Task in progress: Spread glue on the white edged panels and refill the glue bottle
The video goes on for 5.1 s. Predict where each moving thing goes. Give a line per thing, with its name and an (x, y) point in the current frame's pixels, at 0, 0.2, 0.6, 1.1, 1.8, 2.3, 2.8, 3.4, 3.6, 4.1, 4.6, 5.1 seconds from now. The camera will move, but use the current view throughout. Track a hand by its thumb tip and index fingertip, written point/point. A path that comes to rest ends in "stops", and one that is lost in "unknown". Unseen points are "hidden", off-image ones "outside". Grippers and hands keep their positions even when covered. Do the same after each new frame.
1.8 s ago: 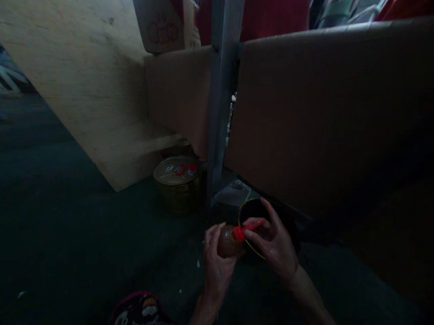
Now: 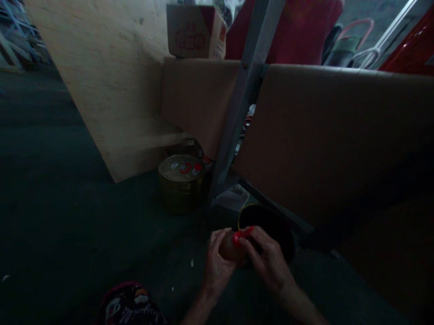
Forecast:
amber glue squeeze bottle with red nozzle: (232, 246) (233, 247) (233, 244) (221, 238) (209, 232) (218, 238) (222, 239) (219, 233) (216, 233) (231, 243) (223, 239) (228, 259)
right hand: (243, 237)/(239, 239) (250, 244)/(240, 244) (241, 237)/(238, 240) (228, 231)/(226, 221) (223, 229)/(214, 224) (228, 242)/(225, 216) (227, 237)/(227, 223) (228, 242)/(222, 232) (239, 245)/(238, 219) (231, 240)/(230, 229) (240, 244)/(237, 215) (235, 261)/(226, 245)

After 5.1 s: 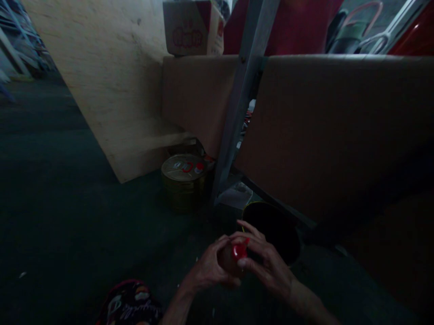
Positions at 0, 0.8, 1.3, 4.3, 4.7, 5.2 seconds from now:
amber glue squeeze bottle with red nozzle: (232, 257) (217, 237) (212, 230) (243, 226) (240, 232) (232, 226)
left hand: (240, 284)/(240, 239) (224, 240)/(217, 225) (217, 233)/(212, 221) unknown
right hand: (239, 259)/(230, 244) (220, 233)/(217, 223) (211, 226)/(210, 219) (247, 228)/(247, 213) (253, 221)/(251, 220) (251, 237)/(243, 230)

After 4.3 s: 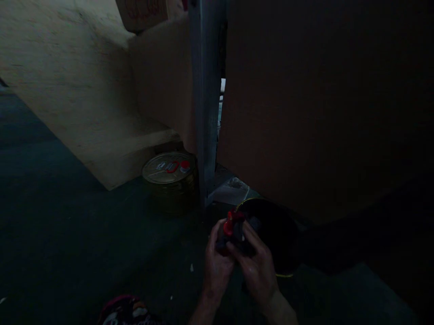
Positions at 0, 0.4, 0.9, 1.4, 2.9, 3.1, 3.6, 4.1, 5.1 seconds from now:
amber glue squeeze bottle with red nozzle: (227, 237) (224, 243) (214, 237) (210, 239) (214, 242) (207, 236) (199, 232) (213, 246) (214, 250)
dark crumpled rag: (239, 236) (246, 236) (241, 240) (241, 247) (247, 249) (237, 248) (218, 255) (244, 244) (241, 244)
right hand: (230, 240)/(232, 218) (237, 230)/(237, 228) (235, 252)/(223, 245) (233, 256)/(225, 236) (243, 228)/(244, 227) (237, 238)/(233, 221) (220, 269)/(204, 252) (250, 245)/(243, 221) (241, 250)/(225, 243)

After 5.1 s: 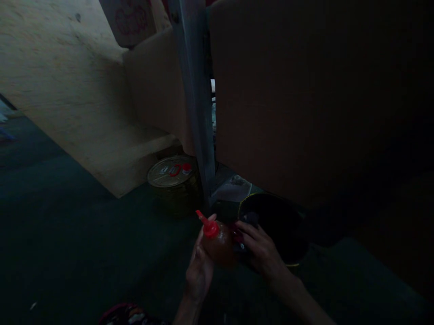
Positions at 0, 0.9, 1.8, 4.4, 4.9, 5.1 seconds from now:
amber glue squeeze bottle with red nozzle: (219, 244) (197, 237) (208, 240) hidden (211, 232) (210, 232)
white and dark wad of rags: (249, 220) (249, 220) (255, 213) (236, 241) (237, 249) (232, 238)
left hand: (197, 242)/(211, 218) (171, 235)/(184, 215) (192, 241)/(195, 221) unknown
right hand: (245, 243)/(229, 237) (264, 226)/(264, 220) (261, 219)/(260, 217) (238, 251)/(228, 240) (241, 258)/(231, 250) (234, 262)/(222, 252)

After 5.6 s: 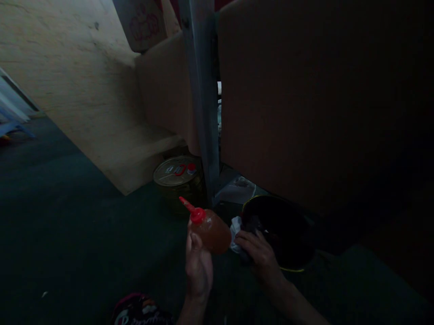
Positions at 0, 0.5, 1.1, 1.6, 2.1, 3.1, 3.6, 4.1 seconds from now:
amber glue squeeze bottle with red nozzle: (211, 231) (216, 233) (223, 240) (235, 250) (234, 245) (243, 256) (237, 253) (245, 258)
white and dark wad of rags: (243, 237) (241, 255) (253, 247) (258, 257) (253, 245) (266, 264) (265, 244) (267, 250)
left hand: (193, 231)/(194, 213) (207, 233)/(197, 214) (219, 242)/(210, 218) (236, 260)/(227, 226) (223, 248)/(221, 223) (231, 255)/(233, 229) (214, 243)/(233, 227) (222, 247)/(234, 229)
right hand: (247, 245)/(234, 242) (238, 240)/(237, 232) (256, 246)/(248, 233) (255, 248)/(248, 239) (255, 249)/(243, 225) (259, 247)/(256, 244) (263, 232)/(258, 223) (268, 229)/(262, 223)

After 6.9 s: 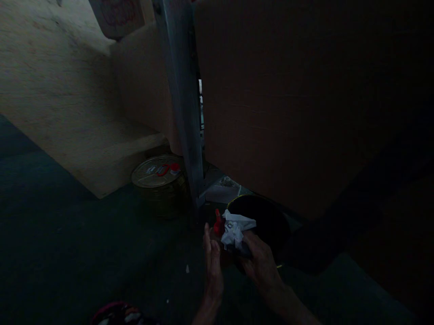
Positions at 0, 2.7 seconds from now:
amber glue squeeze bottle with red nozzle: (218, 240) (223, 249)
left hand: (210, 239)/(206, 225) (203, 236)/(215, 222)

